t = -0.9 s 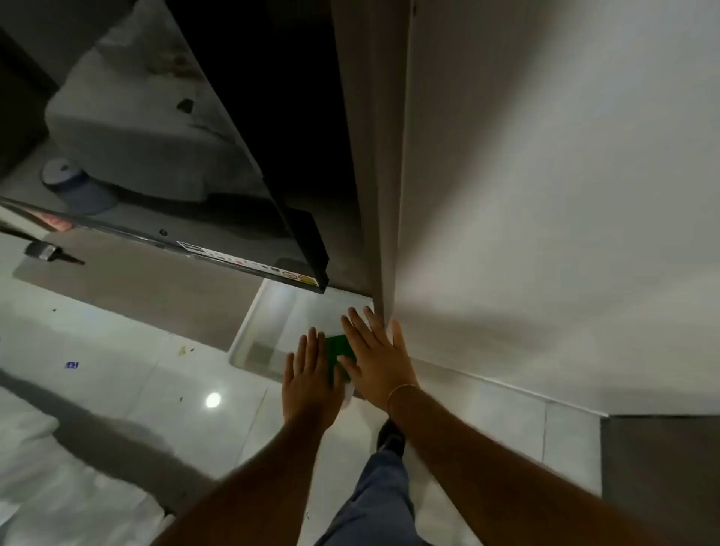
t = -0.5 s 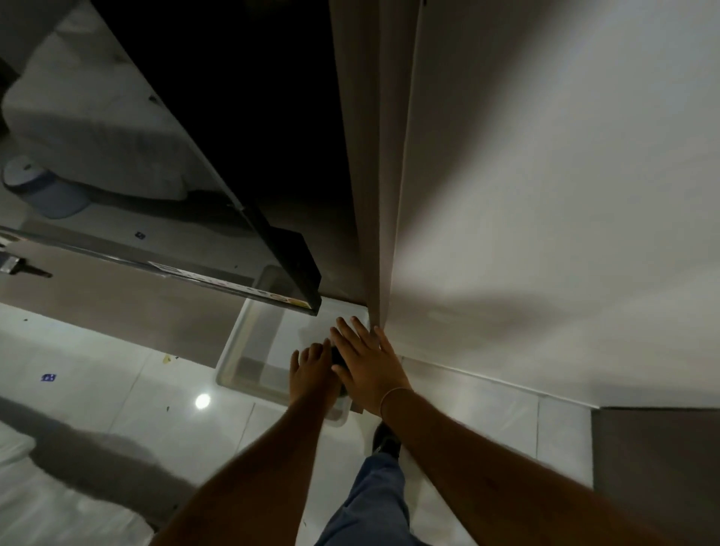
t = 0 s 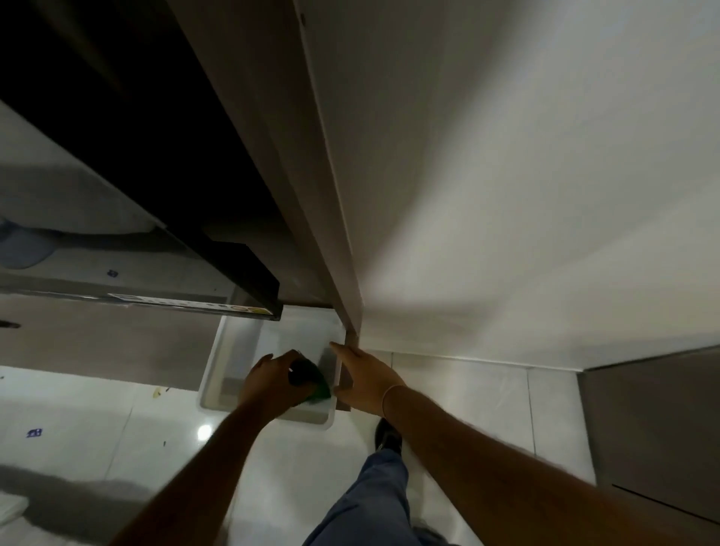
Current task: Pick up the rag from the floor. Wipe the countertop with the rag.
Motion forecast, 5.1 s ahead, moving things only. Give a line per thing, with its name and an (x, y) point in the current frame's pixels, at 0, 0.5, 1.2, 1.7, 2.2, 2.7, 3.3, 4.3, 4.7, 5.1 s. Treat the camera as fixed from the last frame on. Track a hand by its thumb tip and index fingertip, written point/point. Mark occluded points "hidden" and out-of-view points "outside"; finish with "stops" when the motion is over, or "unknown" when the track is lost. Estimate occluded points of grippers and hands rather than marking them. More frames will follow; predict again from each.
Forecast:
green rag: (309, 379) (438, 371) outside outside outside outside outside outside outside outside
left hand: (320, 384)/(307, 369) (454, 382)/(451, 351) outside outside outside outside outside outside outside outside
right hand: (334, 392)/(332, 343) (426, 392)/(421, 383) outside outside outside outside outside outside outside outside

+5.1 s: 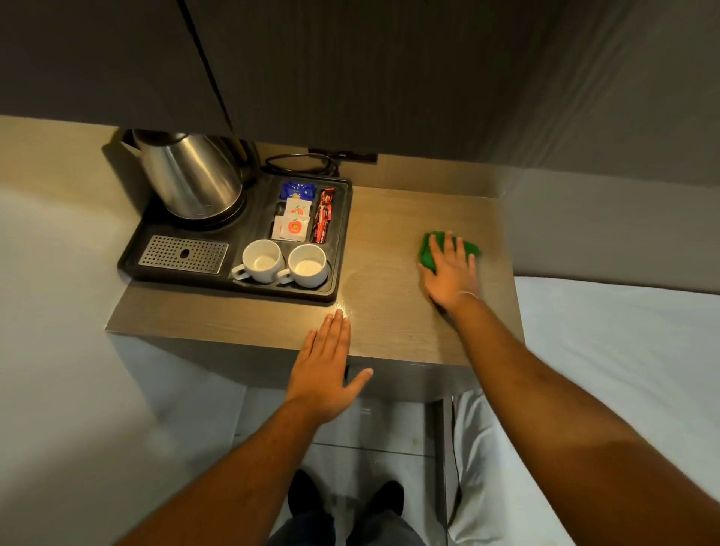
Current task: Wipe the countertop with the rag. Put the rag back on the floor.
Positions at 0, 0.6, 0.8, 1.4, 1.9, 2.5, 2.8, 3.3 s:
green rag: (447, 251) (473, 222) (388, 221) (489, 224) (394, 275) (267, 359) outside outside
left hand: (368, 366)/(343, 316) (388, 355)/(354, 306) (391, 361)/(348, 301) (397, 379)/(352, 302) (391, 381)/(351, 302) (242, 449)/(192, 403) outside unknown
right hand: (423, 264)/(433, 235) (450, 233)/(462, 213) (376, 242)/(374, 211) (475, 238)/(482, 211) (391, 296)/(378, 258) (287, 379)/(270, 333) outside outside

